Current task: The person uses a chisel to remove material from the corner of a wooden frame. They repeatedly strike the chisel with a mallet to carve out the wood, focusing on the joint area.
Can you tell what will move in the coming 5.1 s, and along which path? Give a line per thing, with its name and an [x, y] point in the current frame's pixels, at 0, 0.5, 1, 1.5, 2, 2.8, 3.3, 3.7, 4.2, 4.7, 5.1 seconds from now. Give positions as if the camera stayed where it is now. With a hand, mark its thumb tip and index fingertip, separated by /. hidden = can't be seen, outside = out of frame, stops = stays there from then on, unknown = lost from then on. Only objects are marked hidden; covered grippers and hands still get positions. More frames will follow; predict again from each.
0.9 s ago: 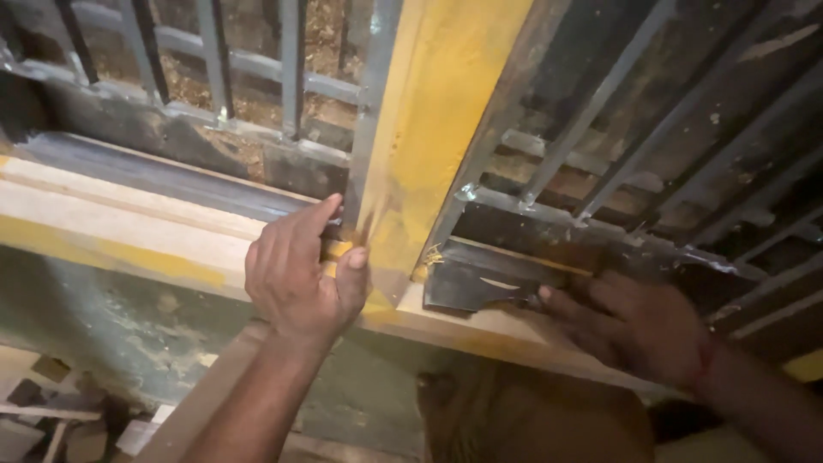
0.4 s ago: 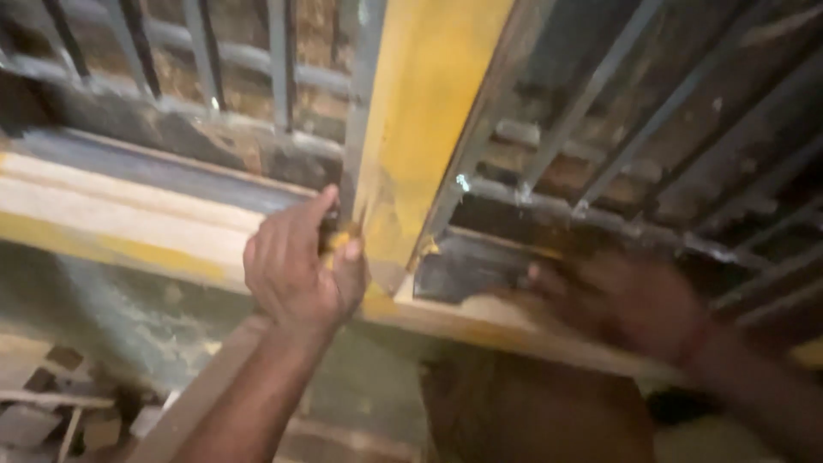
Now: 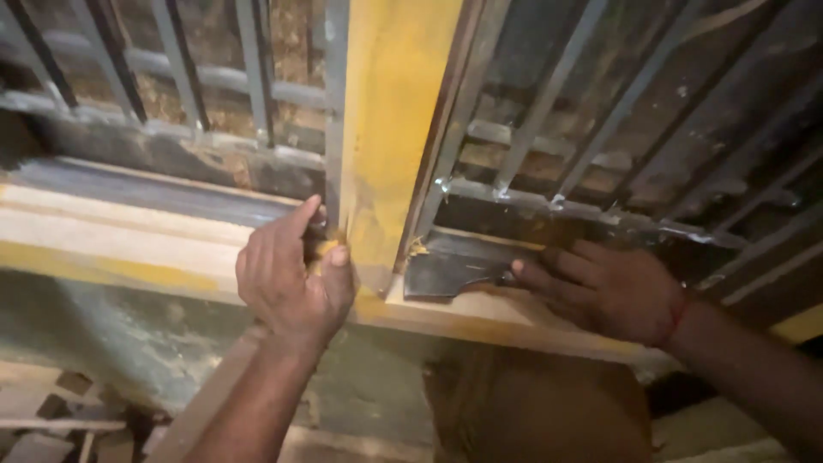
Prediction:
wide-blade chisel with wooden handle: [521, 275] [591, 309] [409, 376] [397, 338] [420, 336] [539, 360] [481, 366] [453, 368] [448, 371] [426, 381] [437, 367]
left hand: [348, 246]/[316, 204] [414, 314]/[395, 284] [392, 432]/[379, 372] [371, 415]/[360, 347] [410, 398]/[394, 332] [428, 373]/[435, 328] [482, 336]/[474, 347] [443, 317]/[456, 340] [441, 308]/[459, 333] [425, 305]/[441, 331] [454, 314]/[462, 335]
right hand: [566, 308]/[520, 272] [597, 350]/[583, 288] [453, 365]/[412, 360] [443, 295]/[413, 320] [434, 291]/[410, 326] [512, 352]/[489, 359] [491, 385]/[473, 352] [475, 390]/[465, 358] [458, 377]/[442, 341] [422, 368]/[416, 329] [449, 390]/[449, 347]

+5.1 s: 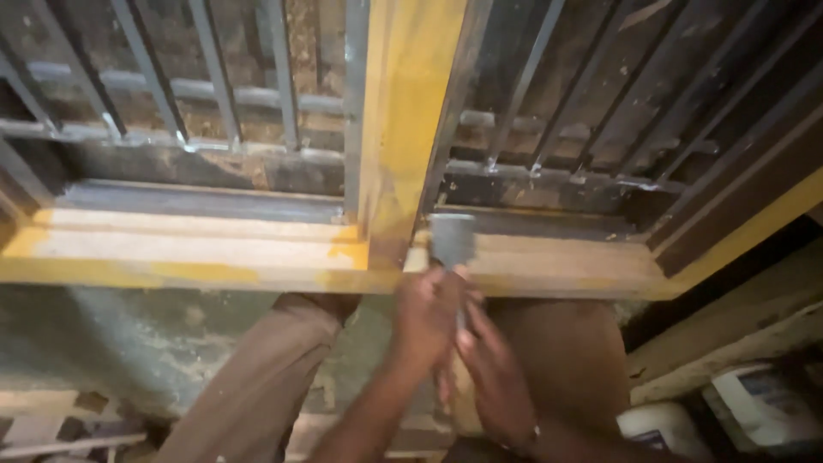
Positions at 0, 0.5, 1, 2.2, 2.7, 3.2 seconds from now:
wide-blade chisel with wooden handle: [458, 322] [540, 330] [543, 339] [529, 331] [466, 142] [403, 340]
left hand: [465, 274]/[475, 292] [452, 300]/[427, 243] [453, 302]/[455, 248] [349, 293]/[320, 283] [352, 276]/[323, 271] [342, 270]/[317, 265]
right hand: [471, 338]/[465, 305] [532, 352]/[535, 317] [527, 370]/[546, 322] [506, 361]/[540, 308] [463, 205]/[473, 113] [392, 353]/[400, 298]

